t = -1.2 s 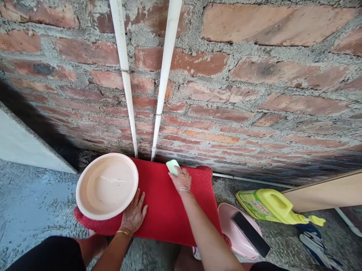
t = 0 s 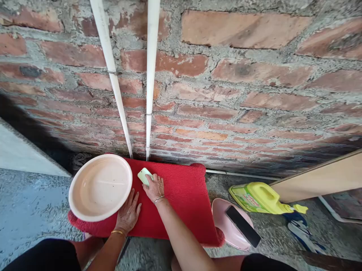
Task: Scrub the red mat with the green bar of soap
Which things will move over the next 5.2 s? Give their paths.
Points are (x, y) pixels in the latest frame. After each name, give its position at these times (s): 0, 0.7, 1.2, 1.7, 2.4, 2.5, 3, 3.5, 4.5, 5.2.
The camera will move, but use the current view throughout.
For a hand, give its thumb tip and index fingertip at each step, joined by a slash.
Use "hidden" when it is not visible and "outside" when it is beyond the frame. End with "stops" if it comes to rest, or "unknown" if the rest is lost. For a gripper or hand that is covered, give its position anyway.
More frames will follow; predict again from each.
green bar of soap: (145, 176) (157, 180) (136, 173) (136, 172) (142, 161) (148, 161) (182, 170) (184, 178) (188, 179) (175, 193)
right hand: (144, 184)/(146, 174) (154, 186)/(159, 178) (132, 180)/(137, 172) (133, 179)/(136, 171) (141, 168)/(143, 162) (147, 167)/(149, 161) (175, 177)/(181, 171) (173, 183)/(177, 176) (181, 186)/(187, 180) (171, 202)/(175, 195)

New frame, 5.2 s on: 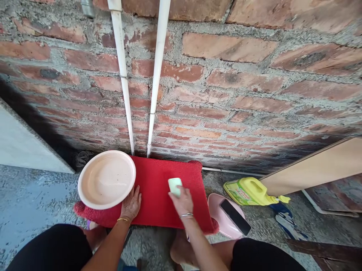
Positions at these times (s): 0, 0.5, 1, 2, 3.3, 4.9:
green bar of soap: (175, 186) (203, 199) (179, 201) (150, 203) (193, 217) (141, 175)
left hand: (138, 194)/(138, 186) (138, 194)/(138, 186) (135, 197)/(135, 188) (113, 210)/(116, 206) (127, 204)/(127, 204) (133, 207)/(130, 204)
right hand: (171, 194)/(175, 188) (193, 201)/(199, 197) (176, 209)/(181, 203) (144, 207)/(150, 206) (178, 218)/(183, 214) (138, 183)/(140, 181)

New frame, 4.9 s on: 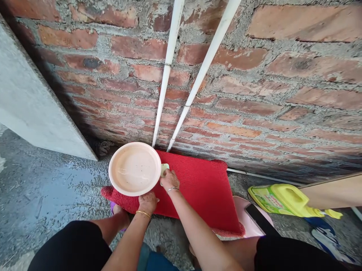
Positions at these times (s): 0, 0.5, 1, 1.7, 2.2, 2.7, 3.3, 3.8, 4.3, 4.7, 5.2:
green bar of soap: (165, 169) (164, 165) (187, 165) (163, 157) (235, 174) (243, 184) (230, 193) (187, 189) (242, 204) (181, 202) (191, 197)
left hand: (158, 200)/(153, 196) (157, 200)/(153, 198) (166, 193)/(166, 184) stops
right hand: (162, 177)/(164, 175) (162, 172)/(164, 170) (182, 170)/(186, 168) (162, 164)/(164, 160) (227, 176)/(231, 176) (232, 185)/(235, 184) (223, 197)/(226, 195) (187, 199)/(188, 194) (239, 206)/(242, 207) (184, 212)/(186, 205) (193, 208)/(195, 201)

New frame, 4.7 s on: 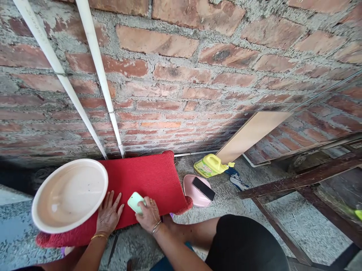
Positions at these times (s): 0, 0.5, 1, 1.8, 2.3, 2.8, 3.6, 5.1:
green bar of soap: (136, 202) (144, 194) (153, 181) (123, 174) (144, 165) (158, 163) (174, 157) (150, 168)
right hand: (140, 211)/(141, 203) (147, 203)/(148, 196) (149, 187)/(152, 183) (124, 183)/(126, 177) (144, 168)/(148, 164) (151, 168)/(155, 165) (164, 160)/(168, 158) (146, 175)/(148, 172)

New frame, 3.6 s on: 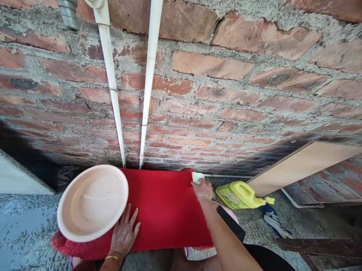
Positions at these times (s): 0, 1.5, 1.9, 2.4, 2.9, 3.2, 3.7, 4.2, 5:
green bar of soap: (198, 178) (170, 187) (186, 194) (174, 186) (162, 178) (132, 180) (177, 179) (151, 174) (135, 191)
right hand: (186, 180)/(190, 178) (165, 194)/(167, 191) (182, 199)/(184, 197) unknown

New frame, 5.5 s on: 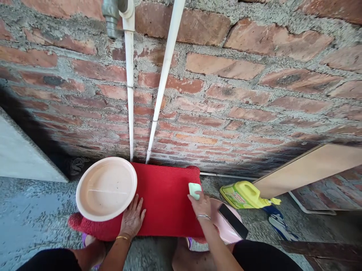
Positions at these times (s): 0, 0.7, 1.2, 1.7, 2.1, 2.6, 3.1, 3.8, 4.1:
green bar of soap: (165, 190) (201, 201) (143, 205) (151, 204) (138, 198) (127, 219) (199, 224) (209, 220) (155, 208)
left hand: (142, 208)/(142, 198) (140, 208)/(142, 198) (125, 215)/(129, 204) (121, 218)/(123, 213) (117, 220)/(118, 215) (116, 217)/(117, 213) (131, 214)/(131, 210) (135, 213)/(137, 202) (134, 213)/(136, 202)

